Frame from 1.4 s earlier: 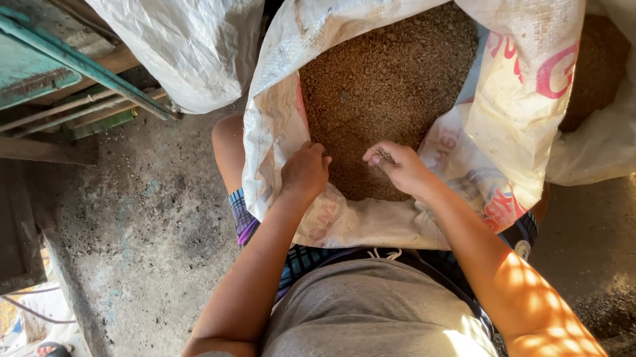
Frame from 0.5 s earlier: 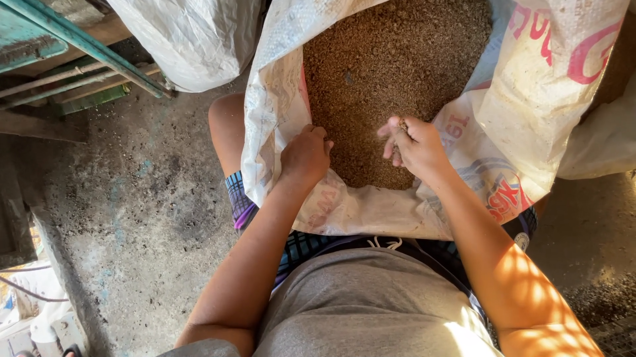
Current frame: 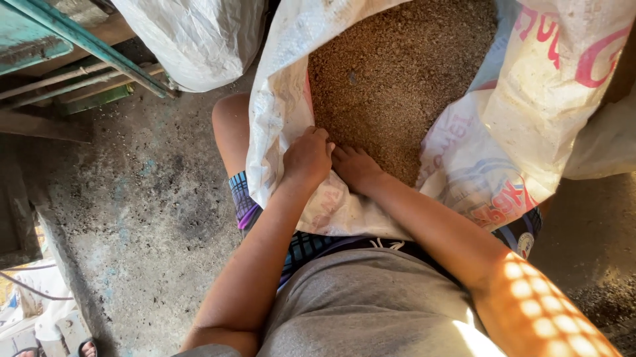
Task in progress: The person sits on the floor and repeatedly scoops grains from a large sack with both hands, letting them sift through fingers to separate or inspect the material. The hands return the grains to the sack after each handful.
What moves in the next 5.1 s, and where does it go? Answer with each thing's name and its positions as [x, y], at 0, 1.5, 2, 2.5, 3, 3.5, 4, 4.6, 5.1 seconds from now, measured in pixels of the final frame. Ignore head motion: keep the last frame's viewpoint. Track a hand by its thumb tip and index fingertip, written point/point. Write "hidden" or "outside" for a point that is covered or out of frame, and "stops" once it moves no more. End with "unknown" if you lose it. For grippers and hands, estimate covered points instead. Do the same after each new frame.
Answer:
handful of brown grain: [350, 149] [405, 155] [414, 140] [387, 164] [382, 164] [380, 164] [391, 155] [375, 156] [385, 145]
left hand: [330, 141]/[325, 136] [336, 139]/[329, 134] [336, 139]/[329, 134] [355, 168]/[352, 158] [362, 145]/[355, 154] [386, 133]/[372, 149] [430, 103]/[400, 126] [387, 133]/[342, 134] [386, 137]/[390, 130]
right hand: [335, 178]/[330, 160] [404, 107]/[399, 144] [408, 104]/[398, 143] [422, 154]/[424, 160] [400, 161]/[410, 153] [383, 154]/[390, 148] [429, 129]/[404, 134] [396, 141]/[413, 117] [406, 140]/[406, 126]

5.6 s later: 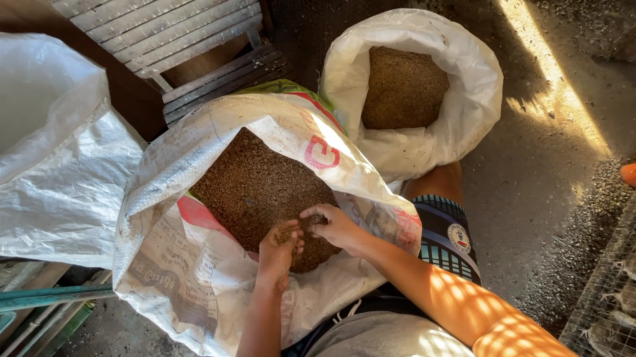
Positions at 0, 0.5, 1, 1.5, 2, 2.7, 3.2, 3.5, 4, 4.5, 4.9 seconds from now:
handful of brown grain: [296, 230] [293, 232] [285, 233] [287, 234] [293, 237] [304, 237] [311, 237] [319, 239] [312, 245] [305, 236] [308, 241]
left hand: [293, 232]/[298, 224] [292, 232]/[298, 226] [285, 231]/[292, 225] [287, 228]/[282, 222] [289, 230]/[297, 226] [257, 220]/[292, 217] [270, 224]/[270, 225] [296, 232]/[289, 241] [289, 221]/[292, 233] [302, 222]/[282, 228] [290, 222]/[304, 236]
right hand: [311, 225]/[301, 213] [314, 219]/[303, 216] [315, 215]/[307, 220] [308, 226]/[302, 224] [299, 235]/[295, 224] [295, 247]/[287, 224] [332, 213]/[333, 210] [344, 226]/[347, 230] [314, 230]/[315, 226] [312, 238]/[308, 226] [316, 205]/[330, 212]

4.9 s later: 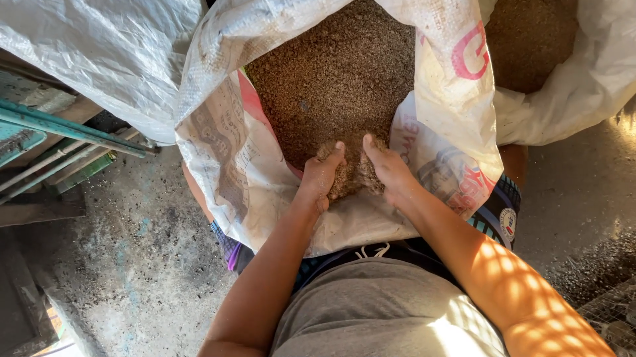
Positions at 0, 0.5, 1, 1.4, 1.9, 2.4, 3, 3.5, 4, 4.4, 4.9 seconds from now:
handful of brown grain: [352, 171] [351, 156] [347, 157] [348, 155] [301, 153] [322, 184] [344, 167] [348, 176] [348, 171] [343, 169] [325, 166]
left hand: [348, 143]/[351, 164] [353, 148]/[330, 141] [324, 154]/[327, 150] [324, 149]/[331, 150] [313, 143]/[317, 153] [303, 147]/[307, 143] [317, 138]/[351, 142] [318, 142]/[360, 152] [316, 139]/[359, 152] [314, 139]/[355, 147] [306, 142]/[332, 143]
right hand: [372, 137]/[378, 151] [361, 148]/[361, 156] [379, 143]/[374, 141] [380, 146]/[371, 142] [323, 174]/[320, 174] [330, 187]/[327, 188] [360, 158]/[350, 145] [351, 162]/[341, 157] [361, 147]/[353, 147] [363, 152]/[353, 149] [374, 141]/[363, 134]

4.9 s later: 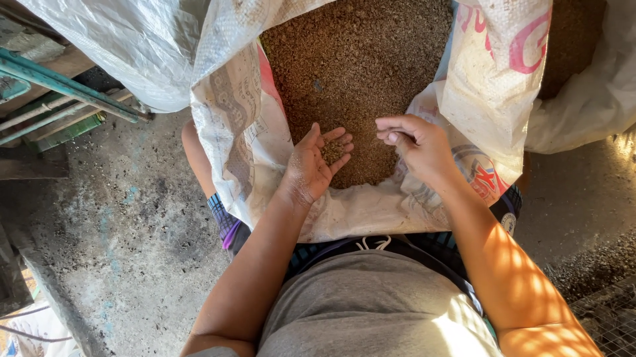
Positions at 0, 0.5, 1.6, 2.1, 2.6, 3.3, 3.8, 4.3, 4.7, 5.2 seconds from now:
handful of brown grain: [333, 152] [344, 157] [322, 134] [323, 139] [342, 145] [328, 159] [341, 160] [351, 151] [354, 147] [357, 145]
left hand: [316, 125]/[342, 129] [321, 124]/[364, 132] [318, 128]/[333, 124] [320, 131]/[331, 135] [331, 130]/[331, 140] [309, 148]/[328, 122] [313, 131]/[307, 122] [331, 133]/[348, 135] [346, 142]/[355, 140] [334, 139]/[343, 133]
right hand: [390, 131]/[379, 122] [342, 163]/[338, 145] [390, 127]/[382, 123] [387, 116]/[376, 140] [359, 132]/[354, 145] [317, 182]/[310, 169] [330, 169]/[327, 162] [339, 155]/[342, 149] [357, 139]/[354, 139] [364, 142]/[355, 140]

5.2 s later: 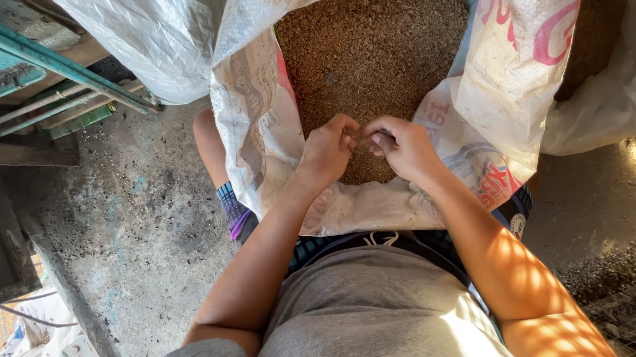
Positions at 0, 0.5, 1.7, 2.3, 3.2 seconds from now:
handful of brown grain: [368, 140] [384, 132] [375, 135] [327, 139] [345, 141]
left hand: [344, 133]/[354, 128] [345, 131]/[348, 130] [332, 132]/[345, 117] [325, 112]/[309, 99] [319, 121]/[319, 121]
right hand: [375, 136]/[367, 134] [384, 126]/[374, 123] [372, 126]/[365, 134] [310, 153]/[313, 149] [345, 113]/[341, 145]

